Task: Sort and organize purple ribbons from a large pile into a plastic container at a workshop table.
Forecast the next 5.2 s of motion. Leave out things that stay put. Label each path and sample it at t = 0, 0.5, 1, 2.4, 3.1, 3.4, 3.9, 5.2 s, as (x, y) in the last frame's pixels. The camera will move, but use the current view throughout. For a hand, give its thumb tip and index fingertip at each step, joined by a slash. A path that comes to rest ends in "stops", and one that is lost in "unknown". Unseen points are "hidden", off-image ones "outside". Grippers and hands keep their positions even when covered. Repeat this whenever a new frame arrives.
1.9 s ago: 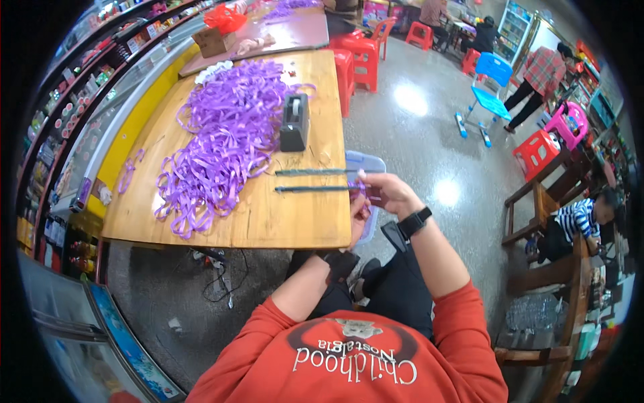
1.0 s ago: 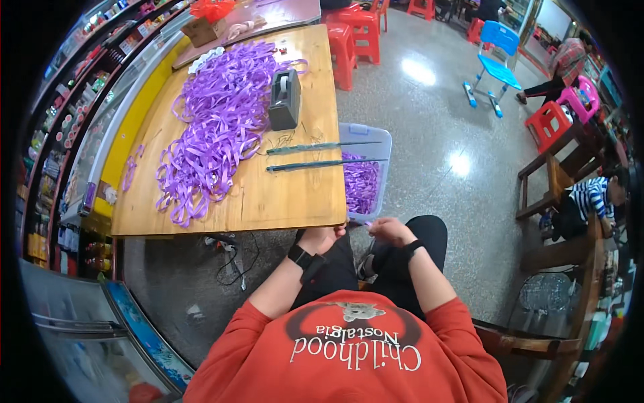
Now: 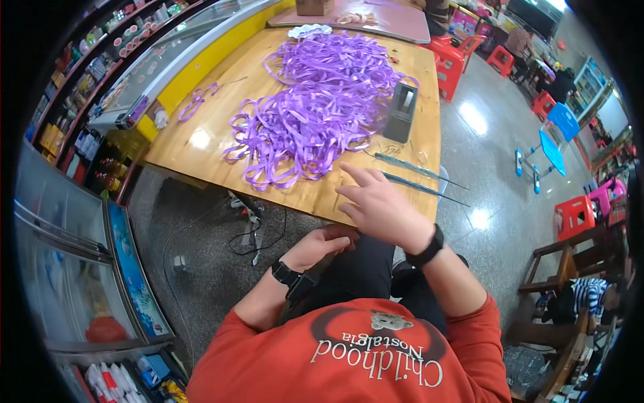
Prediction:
purple ribbon: hidden (374, 132) (438, 176) (436, 193) (453, 230) (480, 263) (454, 196) (422, 227)
left hand: (347, 241)/(355, 238) (321, 234)/(332, 229) (351, 222)/(365, 214) (311, 121)/(309, 112) (436, 221)/(447, 218) (470, 272)/(468, 283) (446, 216)/(448, 216) (413, 263)/(415, 263)
right hand: (346, 208)/(344, 194) (408, 127)/(406, 114) (497, 154)/(500, 138) (469, 187)/(469, 178) (461, 234)/(461, 227) (495, 253)/(495, 247) (465, 179)/(465, 176) (410, 261)/(406, 264)

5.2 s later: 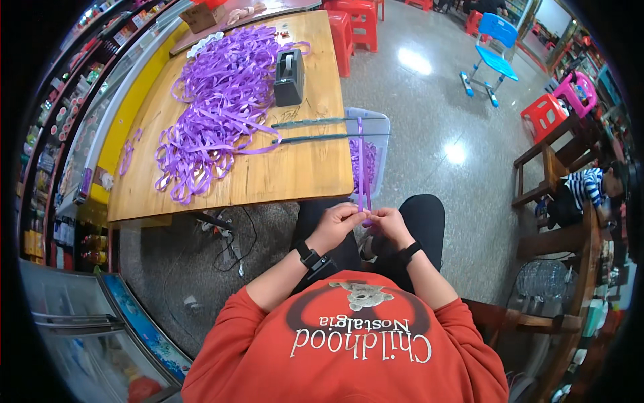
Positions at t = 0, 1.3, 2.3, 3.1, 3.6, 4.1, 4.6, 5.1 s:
purple ribbon: (362, 176) (362, 182) (365, 192) (368, 166) (361, 139) (369, 189) (373, 191) (366, 103)
left hand: (362, 216)/(366, 215) (365, 209)/(365, 213) (371, 224)/(371, 224) (362, 157)/(364, 159) (366, 171)/(364, 178) (372, 273)/(374, 268) (376, 269)/(388, 253) (366, 245)/(376, 195)
right hand: (368, 215)/(365, 219) (386, 222)/(379, 221) (369, 235)/(364, 240) (386, 183)/(380, 181) (358, 144)/(354, 148) (361, 143)/(360, 150) (376, 172)/(370, 155) (371, 75)/(364, 68)

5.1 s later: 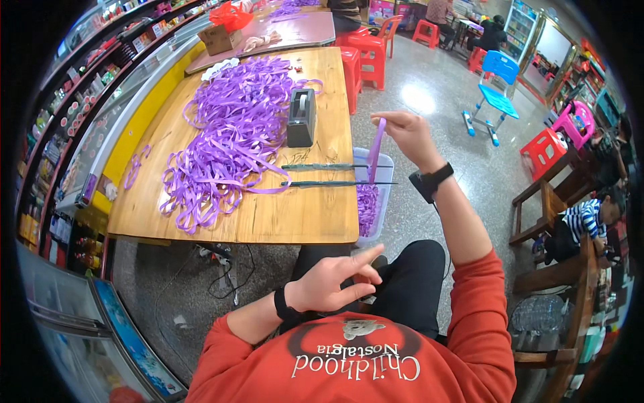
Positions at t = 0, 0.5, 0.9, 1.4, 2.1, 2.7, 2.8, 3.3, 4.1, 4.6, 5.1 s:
purple ribbon: (375, 151) (368, 162) (371, 180) (371, 190) (370, 196) (372, 165) (370, 166) (372, 178) hidden hidden hidden
left hand: (368, 291)/(381, 245) (357, 276)/(367, 258) (354, 217)/(354, 208) (368, 234)/(364, 238) (368, 258)/(369, 254) (350, 238)/(347, 229) (340, 226)/(345, 219) (378, 186)/(368, 170) (372, 197)/(373, 201) (366, 192)/(367, 195) (367, 192)/(367, 195)
right hand: (382, 123)/(376, 116) (367, 139)/(363, 137) (364, 182)/(362, 186) (368, 234)/(366, 242) (379, 226)/(365, 220) (368, 148)/(374, 147) (365, 149)/(371, 147) (366, 179)/(367, 186) (310, 110)/(314, 116) (302, 105)/(305, 110) (304, 136)/(307, 145)

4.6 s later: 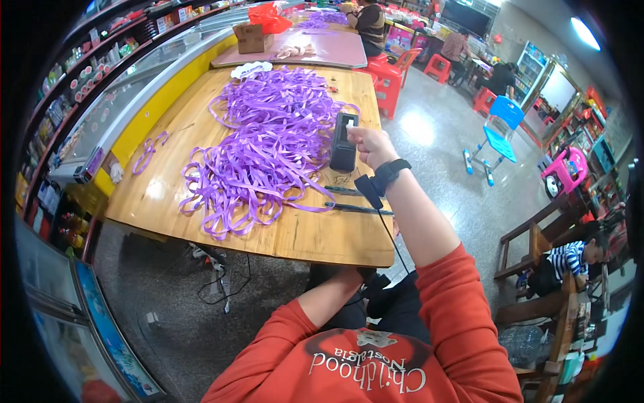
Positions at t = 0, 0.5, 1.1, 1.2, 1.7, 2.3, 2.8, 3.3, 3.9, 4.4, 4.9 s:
right hand: (347, 130)/(349, 135) (346, 160)/(347, 169) (421, 184)/(423, 192) (421, 195)/(423, 201) (402, 203)/(404, 203) (401, 206)/(408, 201) (399, 207)/(406, 198) (407, 207)/(405, 191) (407, 209)/(410, 189) (408, 205)/(393, 211) (399, 211)/(394, 211)

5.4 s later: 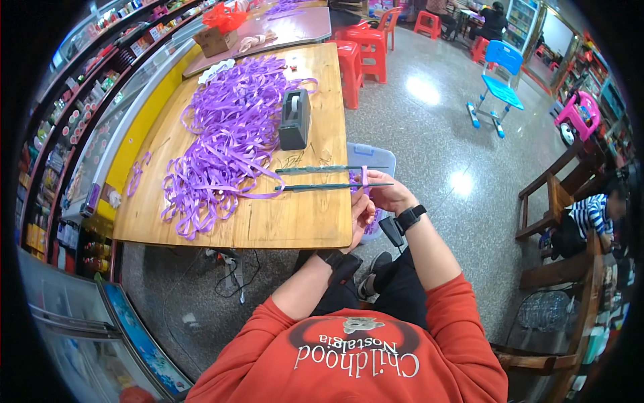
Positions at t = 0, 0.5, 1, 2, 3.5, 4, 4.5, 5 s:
purple ribbon: (364, 177) (366, 178) (366, 176) (364, 182) (356, 187) (353, 180) (435, 202) hidden
left hand: (365, 196)/(368, 198) (365, 199)/(369, 193) (365, 194)/(369, 194) (368, 199)/(368, 191) (351, 193)/(357, 186) (351, 191)/(352, 192) (372, 216)/(379, 211) (316, 245)/(322, 246)
right hand: (363, 178)/(355, 177) (363, 179)/(356, 179) (375, 165)/(378, 163) (361, 180)/(361, 172) (359, 171)/(371, 177) (351, 168)/(352, 176) (438, 189)/(432, 197) (394, 167)/(404, 160)

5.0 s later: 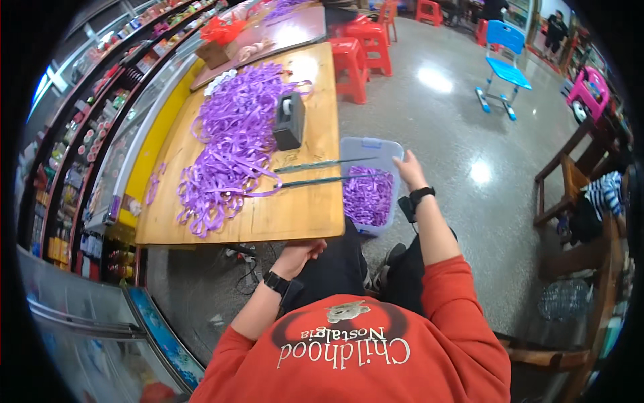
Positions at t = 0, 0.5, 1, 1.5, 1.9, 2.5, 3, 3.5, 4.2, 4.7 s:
purple ribbon: (273, 184) (273, 184) (239, 186) (309, 156) (364, 158) (403, 186) (370, 235) (358, 232) (362, 227) (392, 227)
left hand: (317, 239)/(323, 240) (287, 258)/(299, 250) (247, 207)/(239, 183) (250, 174)/(251, 160) (274, 195)/(275, 183) (283, 181)/(285, 159) (311, 229)/(314, 199) (279, 203)/(277, 191) (280, 212)/(287, 188) (385, 218)/(394, 213)
right hand: (392, 158)/(402, 151) (273, 183)/(274, 176) (251, 188)/(252, 183) (361, 127)/(359, 128) (402, 122)/(395, 121) (404, 164)/(403, 165) (387, 206)/(390, 206) (382, 208)/(385, 209) (382, 210)/(386, 210) (395, 211)/(397, 211)

